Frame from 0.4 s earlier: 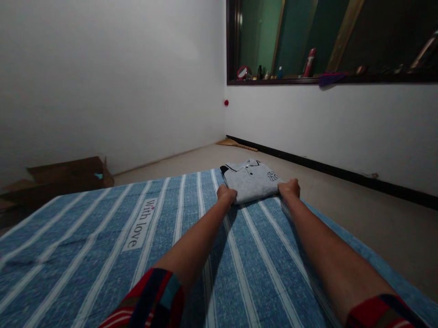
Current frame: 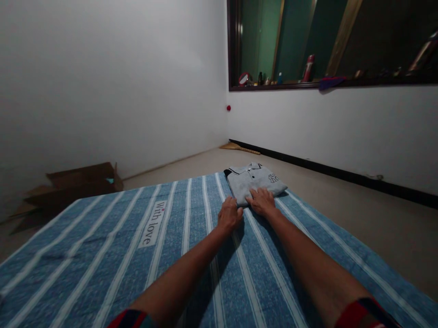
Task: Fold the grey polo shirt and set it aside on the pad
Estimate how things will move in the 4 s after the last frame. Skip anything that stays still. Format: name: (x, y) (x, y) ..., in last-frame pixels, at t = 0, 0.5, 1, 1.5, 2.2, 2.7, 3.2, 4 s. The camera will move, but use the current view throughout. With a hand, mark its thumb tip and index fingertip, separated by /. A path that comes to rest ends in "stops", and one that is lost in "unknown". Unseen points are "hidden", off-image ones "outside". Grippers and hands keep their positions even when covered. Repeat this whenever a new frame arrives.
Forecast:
left hand: (240, 210)/(240, 203) (181, 302)/(189, 289) outside unknown
right hand: (247, 197)/(251, 192) (224, 248)/(226, 240) outside outside outside outside outside unknown

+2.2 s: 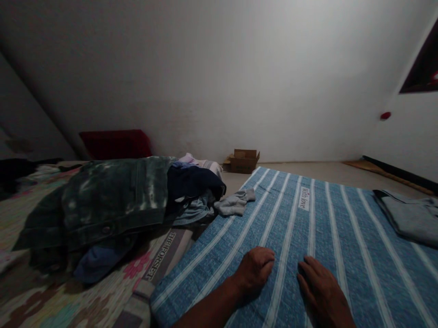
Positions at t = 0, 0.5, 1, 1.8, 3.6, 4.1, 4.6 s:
dark navy garment: (194, 181) (194, 181) (194, 181) (190, 178) (211, 182) (287, 203) (280, 240)
left hand: (272, 265)/(277, 268) (266, 257)/(271, 259) (192, 197)/(195, 190) (173, 180)/(173, 184) (127, 204)/(120, 185) (113, 211)/(114, 203) (206, 229)/(214, 217)
right hand: (299, 277)/(297, 266) (299, 277)/(298, 265) (299, 278)/(298, 266) (231, 228)/(225, 214) (251, 125)/(253, 126) (362, 149)/(365, 146) (362, 194)/(361, 195)

